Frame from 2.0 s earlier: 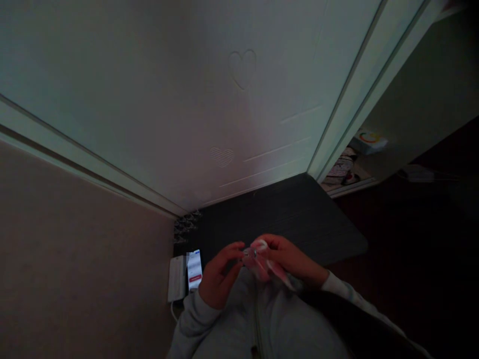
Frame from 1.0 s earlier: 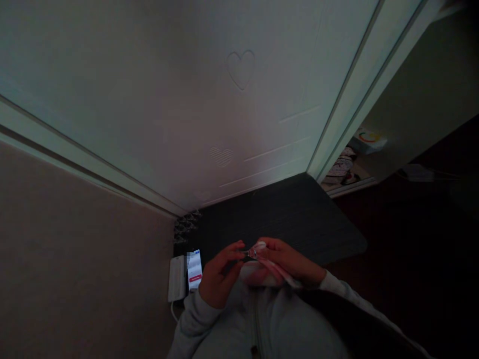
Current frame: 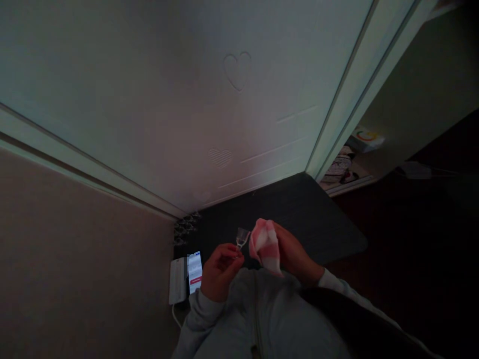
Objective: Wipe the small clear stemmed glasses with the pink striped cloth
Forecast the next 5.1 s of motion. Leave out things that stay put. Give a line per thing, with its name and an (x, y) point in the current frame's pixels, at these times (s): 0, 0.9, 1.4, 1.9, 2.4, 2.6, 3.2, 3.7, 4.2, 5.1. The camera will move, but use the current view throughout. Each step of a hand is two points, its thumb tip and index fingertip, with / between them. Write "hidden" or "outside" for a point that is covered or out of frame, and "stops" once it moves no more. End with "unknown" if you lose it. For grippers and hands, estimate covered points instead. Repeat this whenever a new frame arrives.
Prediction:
small clear stemmed glass: (241, 240) (246, 256) (249, 257) (247, 252) (244, 248) (246, 247) (241, 247) (239, 247) (243, 251) (244, 250)
pink and white striped cloth: (266, 245) (255, 247) (258, 251) (257, 248) (256, 263) (258, 269) (255, 270) (251, 263) (253, 264) (256, 266)
left hand: (242, 260)/(236, 258) (254, 265)/(253, 258) (254, 266)/(251, 243) (250, 264)/(253, 245) (239, 256)/(242, 244) (244, 260)/(248, 249) (242, 257)/(242, 255) (236, 252)/(235, 253) (243, 259)/(242, 260) (242, 259)/(242, 259)
right hand: (270, 223)/(261, 227) (256, 241)/(248, 243) (259, 239)/(248, 241) (254, 244)/(248, 244) (247, 254)/(247, 254) (245, 260)/(248, 267) (245, 262)/(244, 269) (247, 257)/(244, 257) (243, 262)/(247, 269) (245, 267)/(245, 264)

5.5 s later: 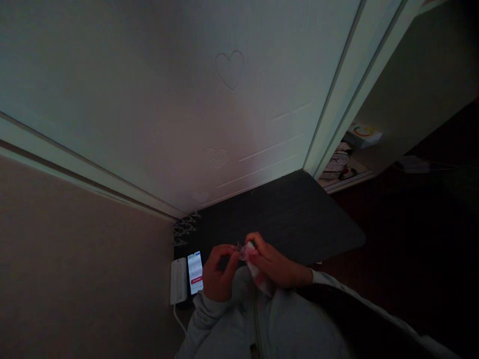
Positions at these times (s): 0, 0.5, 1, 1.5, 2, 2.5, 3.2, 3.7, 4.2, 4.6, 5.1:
small clear stemmed glass: (239, 248) (237, 247) (237, 247) (236, 249) (229, 250) (232, 251) (232, 247) (229, 245) (225, 248) (239, 250) (239, 254)
pink and white striped cloth: (256, 267) (256, 268) (256, 268) (255, 269) (254, 273) (254, 274) (256, 271) (256, 268) (257, 254) (255, 256) (255, 263)
left hand: (235, 255)/(236, 256) (234, 254)/(234, 254) (237, 255)/(237, 255) (233, 255)/(233, 255) (226, 247)/(226, 252) (226, 247)/(228, 240) (235, 251)/(236, 247) (231, 248)/(233, 244) (224, 248)/(230, 240) (241, 253)/(244, 244) (241, 257)/(237, 249)
right hand: (250, 253)/(246, 248) (245, 259)/(246, 263) (244, 260)/(250, 264) (245, 259)/(252, 265) (247, 268)/(240, 264) (250, 266)/(246, 268) (249, 265)/(246, 259) (250, 254)/(244, 252) (256, 235)/(247, 232) (254, 238)/(243, 232) (247, 258)/(240, 254)

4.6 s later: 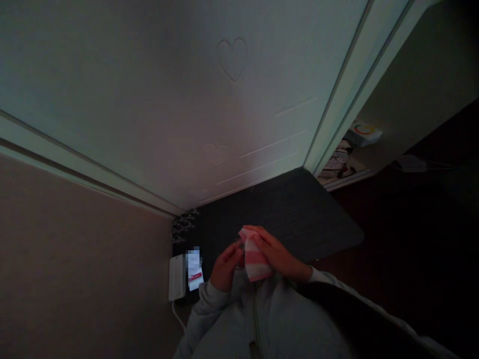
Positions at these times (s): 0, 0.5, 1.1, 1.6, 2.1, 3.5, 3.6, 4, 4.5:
pink and white striped cloth: (255, 253) (255, 261) (258, 252) (250, 249) (253, 249) (249, 245) (250, 245) (250, 243) (251, 247)
left hand: (241, 250)/(244, 241) (241, 255)/(237, 246) (241, 255)/(239, 245) (236, 251)/(232, 241) (239, 252)/(238, 241) (241, 253)/(239, 240) (241, 252)/(239, 240) (243, 256)/(244, 239) (245, 261)/(244, 238)
right hand: (254, 235)/(244, 230) (247, 256)/(240, 252) (256, 239)/(252, 238) (255, 238)/(245, 241) (251, 240)/(247, 241) (250, 245)/(246, 235) (248, 250)/(245, 238) (247, 250)/(244, 236) (250, 247)/(244, 242)

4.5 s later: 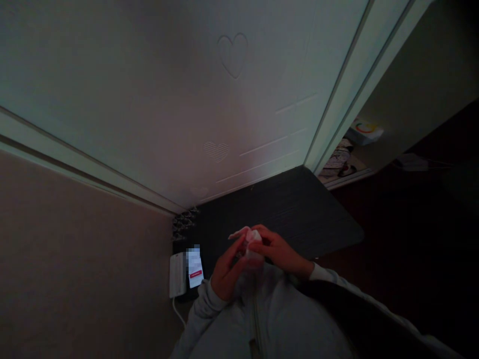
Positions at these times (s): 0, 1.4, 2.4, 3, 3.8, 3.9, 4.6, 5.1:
pink and white striped cloth: (251, 245) (253, 252) (256, 254) (253, 246) (255, 249) stops
right hand: (250, 246)/(244, 241) (252, 260)/(246, 259) (255, 257)/(246, 252) (253, 252)/(243, 249) (248, 252)/(251, 250) (249, 251)/(252, 250) (254, 245)/(253, 248) (253, 246)/(255, 246)

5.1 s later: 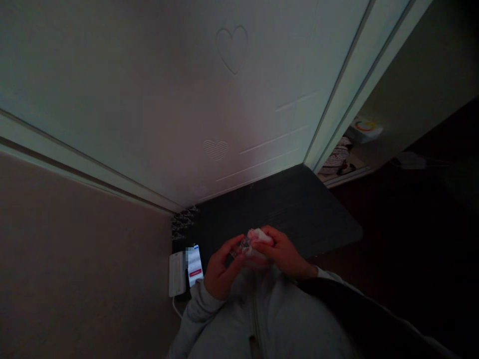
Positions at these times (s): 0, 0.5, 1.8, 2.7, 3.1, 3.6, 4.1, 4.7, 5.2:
left hand: (243, 255)/(243, 237) (242, 254)/(249, 240) (240, 254)/(240, 241) (239, 252)/(240, 245) (240, 251)/(240, 244) (237, 248)/(241, 242) (238, 251)/(240, 243) (245, 257)/(241, 243) (236, 247)/(240, 249)

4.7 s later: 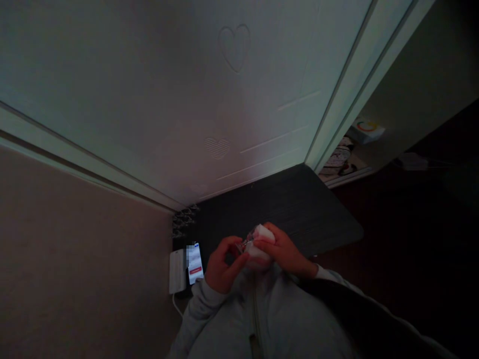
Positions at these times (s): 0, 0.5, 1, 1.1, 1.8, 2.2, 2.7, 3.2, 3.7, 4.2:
small clear stemmed glass: (245, 242) (244, 244) (245, 242) (245, 242) (244, 242) (244, 243) (244, 241) (234, 241) (209, 234) (174, 234)
pink and white striped cloth: (260, 245) (258, 248) (260, 246) (260, 246) (260, 247) (258, 248) (259, 247) (246, 244) (222, 239) (191, 238)
left hand: (245, 255)/(241, 241) (236, 245)/(240, 248) (245, 255)/(240, 241) (242, 253)/(241, 243) (244, 254)/(240, 241) (234, 246)/(241, 256) (243, 254)/(238, 239) (226, 243)/(232, 246) (205, 242)/(210, 230) (171, 251)/(172, 229)
right hand: (255, 242)/(257, 239) (253, 245)/(251, 245) (255, 242)/(258, 240) (255, 242)/(257, 239) (255, 243)/(257, 241) (254, 244)/(251, 240) (254, 242)/(257, 241) (243, 242)/(238, 241) (220, 233)/(219, 232) (188, 235)/(190, 237)

